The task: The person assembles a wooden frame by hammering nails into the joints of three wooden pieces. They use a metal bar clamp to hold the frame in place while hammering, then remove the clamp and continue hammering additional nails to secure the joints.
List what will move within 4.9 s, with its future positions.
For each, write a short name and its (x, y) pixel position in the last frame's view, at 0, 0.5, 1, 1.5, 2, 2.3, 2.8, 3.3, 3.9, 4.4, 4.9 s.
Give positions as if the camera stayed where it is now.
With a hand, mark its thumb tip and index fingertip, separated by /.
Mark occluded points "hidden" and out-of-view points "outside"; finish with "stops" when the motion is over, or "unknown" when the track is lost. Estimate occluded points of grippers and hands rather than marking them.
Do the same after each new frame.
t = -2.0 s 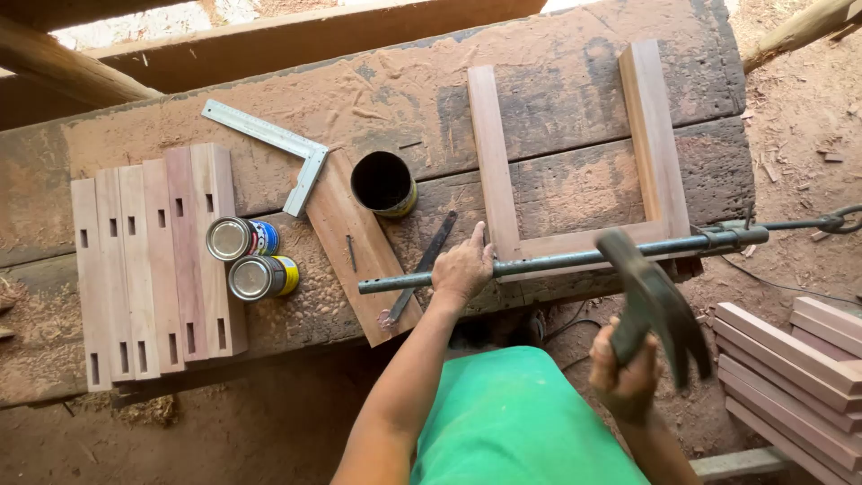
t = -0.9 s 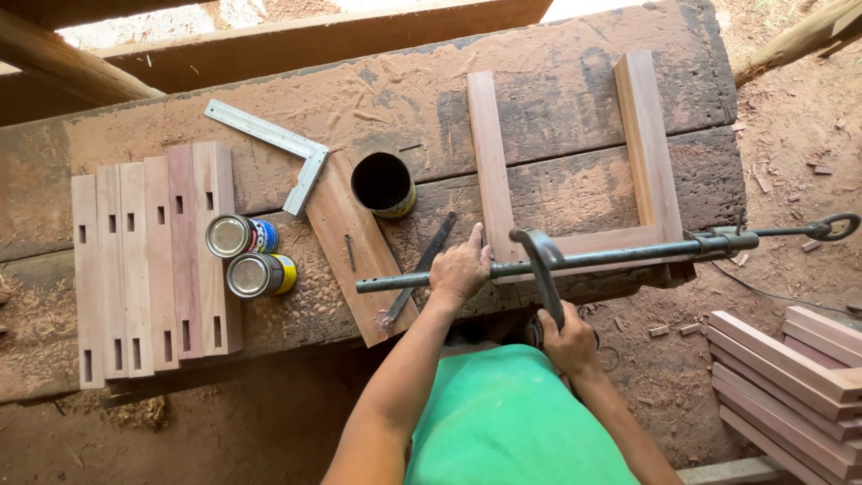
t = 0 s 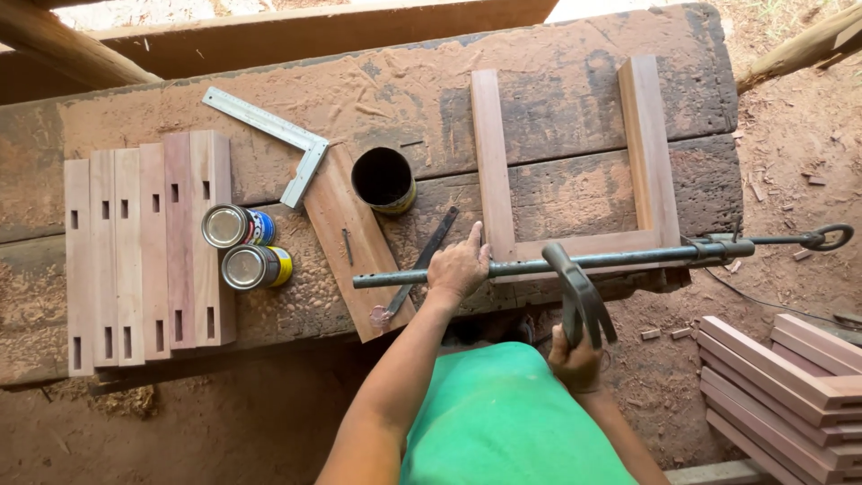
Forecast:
claw hammer: (575, 294) (537, 281) (544, 267) (554, 274) (530, 276) (529, 276) (547, 280) (643, 352) (646, 375) (678, 357) (630, 356)
left hand: (483, 251)/(475, 226) (483, 251)/(475, 226) (485, 248)/(476, 224) (484, 248)/(476, 224) (483, 249)/(474, 225) (483, 249)/(475, 226) (479, 241)/(468, 216) (396, 156)/(394, 161) (385, 160)/(373, 162) (356, 162)/(348, 160) (370, 156)/(361, 157)
right hand: (551, 326)/(559, 329) (529, 319)/(544, 319) (532, 309)/(546, 306) (538, 315)/(555, 319) (530, 314)/(546, 316) (533, 315)/(548, 315) (544, 321)/(548, 320) (607, 386)/(598, 398) (616, 402)/(606, 418) (657, 390)/(652, 411) (603, 374)/(593, 390)

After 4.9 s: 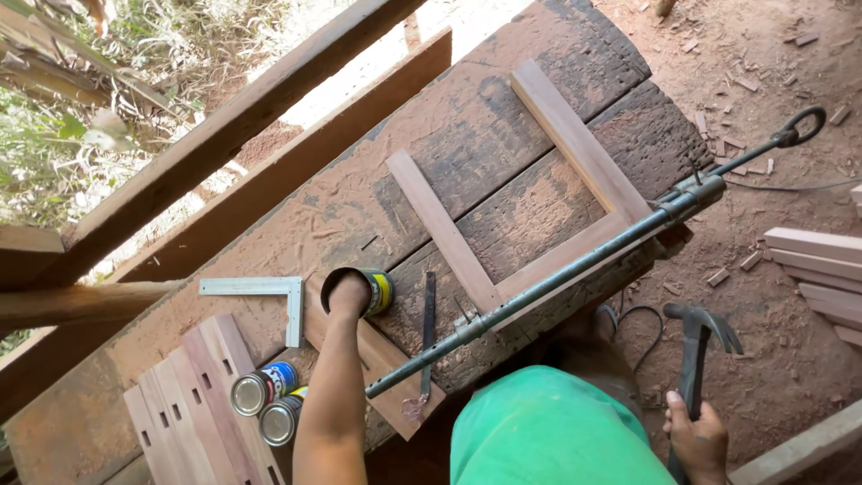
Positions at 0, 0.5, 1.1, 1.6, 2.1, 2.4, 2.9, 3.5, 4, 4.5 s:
claw hammer: (692, 364) (684, 349) (759, 301) (828, 268) (782, 262) (771, 254) (732, 227) outside (772, 193) (722, 221)
small nail: hidden hidden (578, 217) (636, 200) (636, 200) (639, 203) (641, 210) hidden hidden hidden
left hand: (362, 278)/(357, 281) (345, 288)/(341, 303) (582, 222)/(581, 216) (635, 206)/(632, 199) (639, 206)/(632, 204) (641, 207)/(636, 205) (643, 214)/(641, 210) (649, 283)/(596, 220) (600, 256)/(590, 251) (600, 257)/(592, 250)
right hand: (673, 396)/(672, 416) (674, 390)/(675, 406) (760, 343)/(763, 359) (829, 328)/(834, 330) (808, 326)/(802, 329) (800, 311)/(795, 311) (769, 289)/(773, 270) outside (799, 279)/(803, 272) (753, 288)/(761, 280)

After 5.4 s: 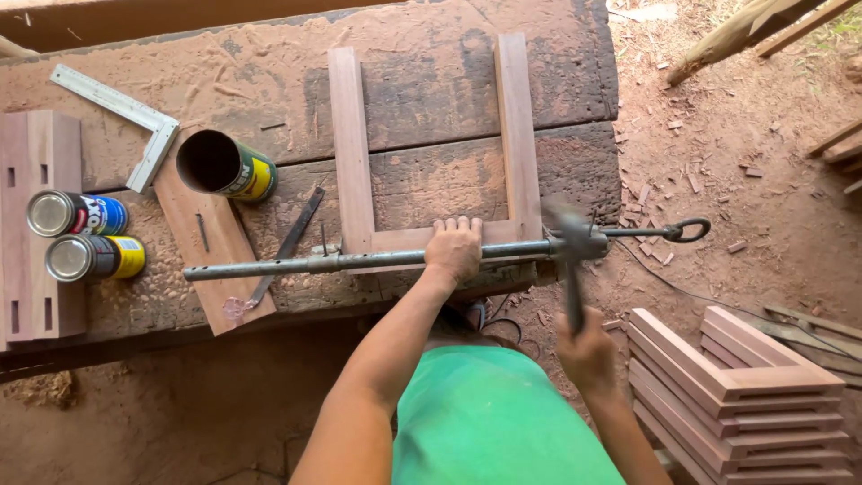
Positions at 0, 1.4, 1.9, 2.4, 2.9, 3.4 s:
claw hammer: (572, 267) (587, 251) (582, 273) (549, 290) (410, 113) (416, 119)
left hand: (471, 236)/(467, 227) (473, 230)/(468, 224) (470, 240)/(468, 221) (417, 228)/(414, 217) (407, 229)/(407, 216) (406, 236)/(408, 214)
right hand: (569, 322)/(573, 322) (562, 308)/(578, 312) (571, 328)/(576, 325) (533, 345)/(541, 340) (421, 181)/(428, 149) (648, 233)/(634, 243)

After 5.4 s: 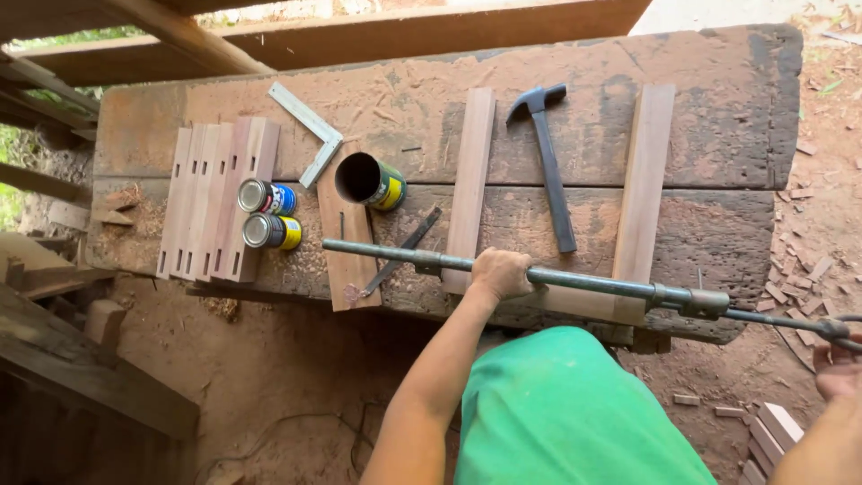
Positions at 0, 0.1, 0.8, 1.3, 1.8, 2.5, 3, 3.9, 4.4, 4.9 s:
claw hammer: (550, 164) (550, 164) (550, 164) (550, 164) (550, 164) (550, 164) (550, 164) (550, 145) (580, 296) (605, 425)
metal bar clamp: (579, 282) (579, 280) (557, 280) (557, 280) (544, 286) (543, 287) (559, 280) (547, 260) stops
U-shaped wooden frame: (545, 296) (548, 296) (535, 295) (535, 292) (532, 299) (535, 303) (541, 298) (547, 279) stops
left hand: (542, 285)/(518, 273) (547, 285)/(523, 266) (541, 300)/(538, 256) (552, 291)/(542, 252) (548, 294)/(539, 256) (543, 298)/(537, 260) (539, 307)/(533, 261) (254, 298)/(249, 287) (381, 157)/(385, 157) (394, 160)/(394, 161)
right hand: outside/(861, 331) outside outside outside outside outside (779, 284)/(813, 280) (524, 190)/(525, 199) unknown

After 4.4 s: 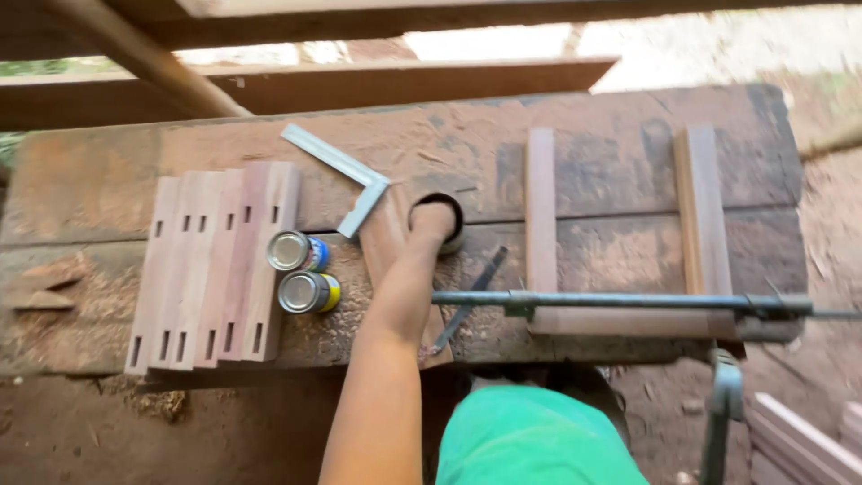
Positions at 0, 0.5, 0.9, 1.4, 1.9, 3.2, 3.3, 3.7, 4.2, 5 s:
claw hammer: (656, 336) (689, 460) (662, 421) (660, 410) (646, 409) (653, 400) (654, 401) (652, 403) (654, 398) (658, 399)
small nail: hidden hidden hidden hidden hidden (439, 205) (449, 207) (559, 318) (539, 337) (553, 323)
left hand: (449, 215)/(447, 214) (450, 217)/(445, 218) (449, 213)/(443, 214) (449, 213)/(443, 216) (437, 215)/(439, 212) (445, 207)/(441, 195) (456, 206)/(445, 193) (557, 323)/(565, 314) (533, 352)/(540, 333) (554, 328)/(553, 320)

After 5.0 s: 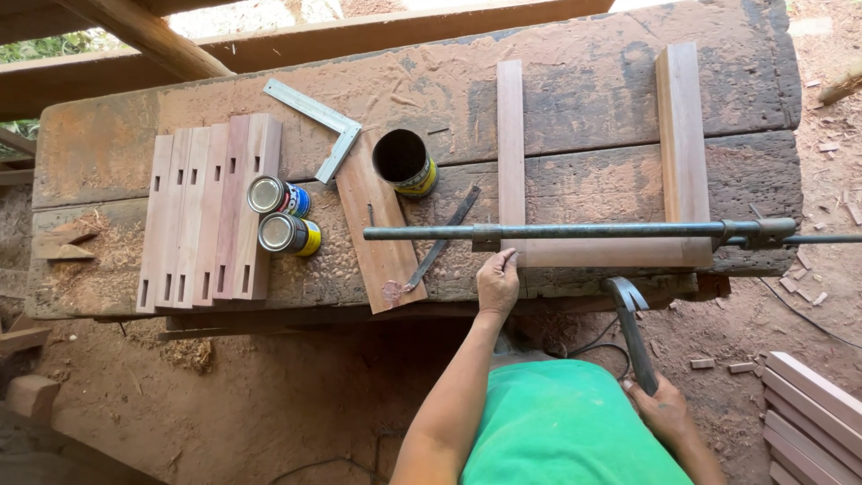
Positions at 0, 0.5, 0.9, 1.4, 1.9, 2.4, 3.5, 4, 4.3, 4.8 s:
claw hammer: (633, 334) (635, 335) (636, 335) (595, 323) (568, 300) (629, 300) (622, 291) (618, 290) (561, 285) (564, 287)
left hand: (513, 258)/(514, 251) (512, 258)/(511, 254) (513, 259)/(514, 254) (520, 258)/(520, 251) (519, 263)/(522, 258) (494, 274)/(491, 255) (506, 261)/(495, 214) stops
right hand: (626, 382)/(631, 390) (627, 383)/(630, 390) (629, 383)/(634, 394) (611, 372)/(615, 359) (587, 342)/(592, 331) (615, 348)/(618, 322) (616, 352)/(623, 354) (610, 350)/(620, 353) (577, 332)/(587, 335) (578, 334)/(587, 340)

